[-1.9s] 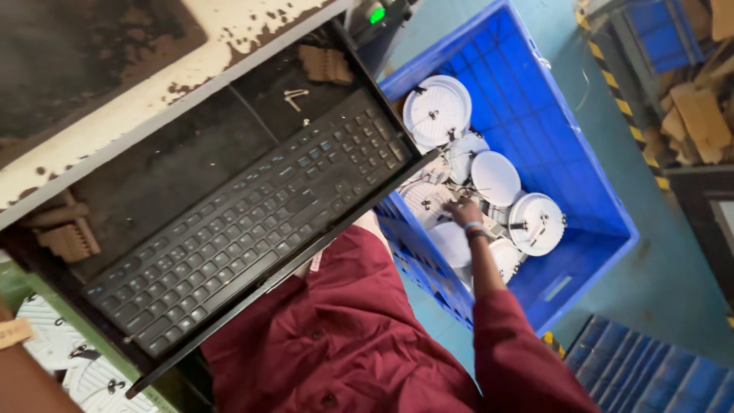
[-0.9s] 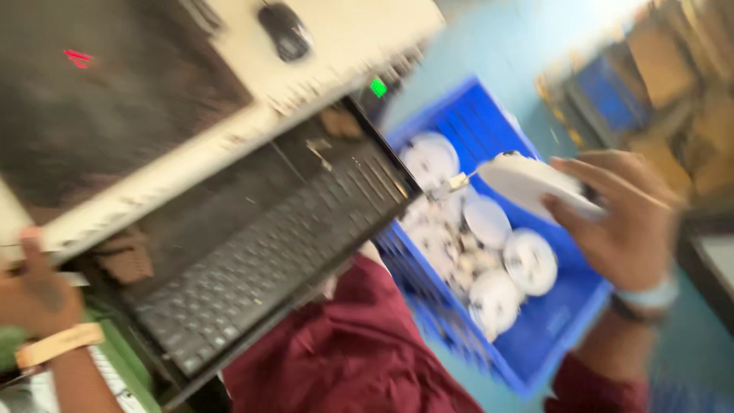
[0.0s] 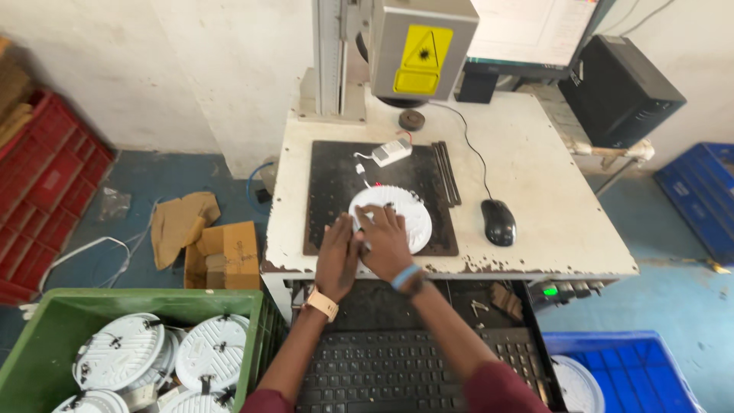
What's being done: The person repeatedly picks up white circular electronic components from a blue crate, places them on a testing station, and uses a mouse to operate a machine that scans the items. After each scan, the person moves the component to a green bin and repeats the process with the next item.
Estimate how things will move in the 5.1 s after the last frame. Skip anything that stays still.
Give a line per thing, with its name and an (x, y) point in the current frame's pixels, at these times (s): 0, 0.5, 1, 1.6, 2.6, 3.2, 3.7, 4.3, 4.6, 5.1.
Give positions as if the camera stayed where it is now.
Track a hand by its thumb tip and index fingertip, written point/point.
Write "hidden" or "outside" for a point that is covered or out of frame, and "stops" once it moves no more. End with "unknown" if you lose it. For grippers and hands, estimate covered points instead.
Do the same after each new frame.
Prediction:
white round LED light with driver: (390, 220) (378, 199) (374, 179) stops
left hand: (364, 236)/(354, 216) (363, 206)/(347, 182) (364, 203)/(339, 164) (368, 206)/(341, 165) (368, 206)/(342, 165) (372, 211)/(336, 162) (306, 213)/(271, 183) (288, 212)/(291, 211) (283, 210)/(288, 219) (299, 218)/(286, 234)
right hand: (358, 241)/(352, 214) (394, 223)/(411, 177) (389, 202)/(408, 171) (391, 203)/(410, 171) (392, 202)/(411, 171) (447, 298)/(449, 296) (446, 388)/(455, 375) (480, 217)/(507, 190) (478, 222)/(487, 203) (478, 221)/(487, 202)

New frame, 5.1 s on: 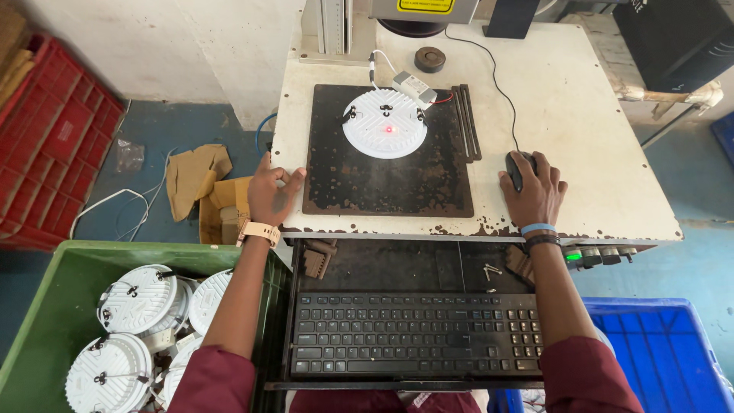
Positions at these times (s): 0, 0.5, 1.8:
left hand: (303, 171)/(290, 188) (289, 163)/(294, 168) (296, 175)/(286, 173)

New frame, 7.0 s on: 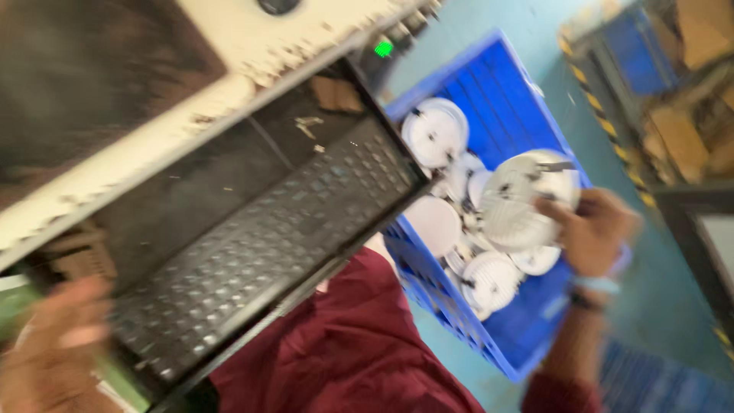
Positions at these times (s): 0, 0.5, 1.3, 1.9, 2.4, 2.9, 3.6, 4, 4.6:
white round LED light with driver: (528, 201) (111, 175) outside outside outside outside outside outside outside
left hand: (70, 303)/(74, 290) (107, 237)/(23, 199) (99, 67)/outside (67, 50)/outside (64, 52)/outside (65, 52)/outside (63, 49)/outside (64, 46)/outside outside
right hand: (542, 200)/(558, 203) outside (95, 54)/outside (94, 27)/outside (84, 26)/outside (79, 25)/outside (88, 24)/outside (206, 79)/(194, 50) (324, 190)/(330, 183)

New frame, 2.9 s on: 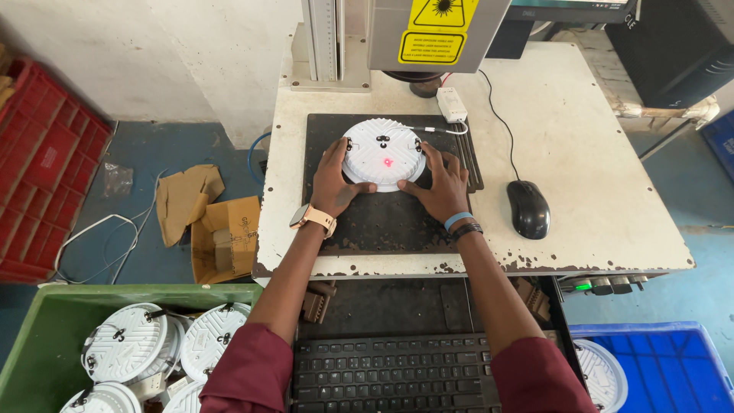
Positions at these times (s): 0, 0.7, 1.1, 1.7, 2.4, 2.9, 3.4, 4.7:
left hand: (378, 192)/(342, 139) (377, 190)/(342, 136) (379, 189)/(340, 134) (301, 191)/(250, 170) (293, 201)/(258, 188) stops
right hand: (397, 186)/(424, 145) (398, 186)/(424, 144) (450, 246)/(453, 228) (474, 364)/(480, 361) (498, 199)/(510, 179) stops

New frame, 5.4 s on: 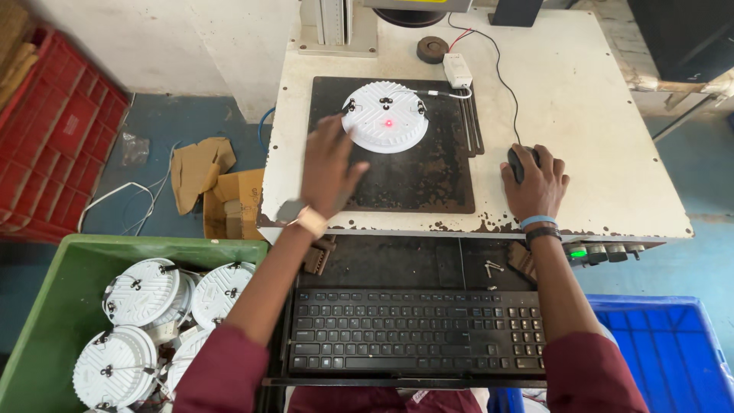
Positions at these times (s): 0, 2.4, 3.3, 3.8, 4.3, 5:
white round LED light with driver: (384, 117) outside hidden hidden hidden hidden
white round LED light with driver: (593, 348) (593, 348) (593, 348) (587, 348) outside (488, 155)
left hand: (363, 164)/(346, 130) outside unknown

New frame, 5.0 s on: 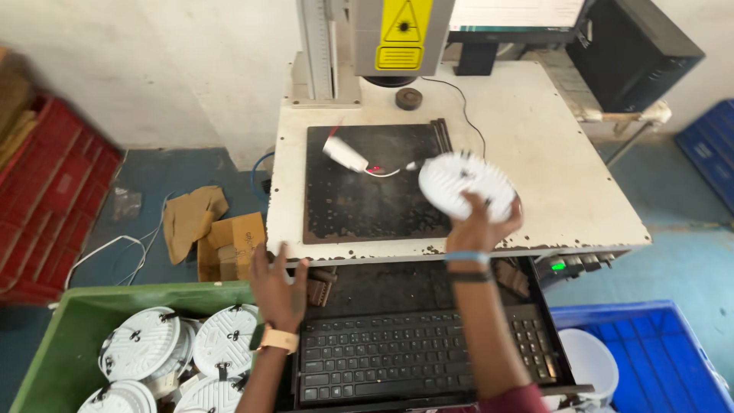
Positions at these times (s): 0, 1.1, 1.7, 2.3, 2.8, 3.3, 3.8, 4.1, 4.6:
white round LED light with driver: (466, 187) (377, 159) stops
left hand: (311, 258)/(285, 239) (354, 178)/(341, 150) (355, 186)/(338, 151) (356, 186)/(339, 151) (357, 187)/(337, 149) (327, 191)/(299, 164) (298, 218)/(270, 204) stops
right hand: (464, 195)/(512, 194) (388, 185)/(413, 143) (389, 189)/(411, 145) (389, 189)/(411, 145) (426, 215)/(434, 194) (455, 372)/(463, 363) (478, 201)/(495, 176) (478, 201)/(488, 181) (479, 200)/(489, 181)

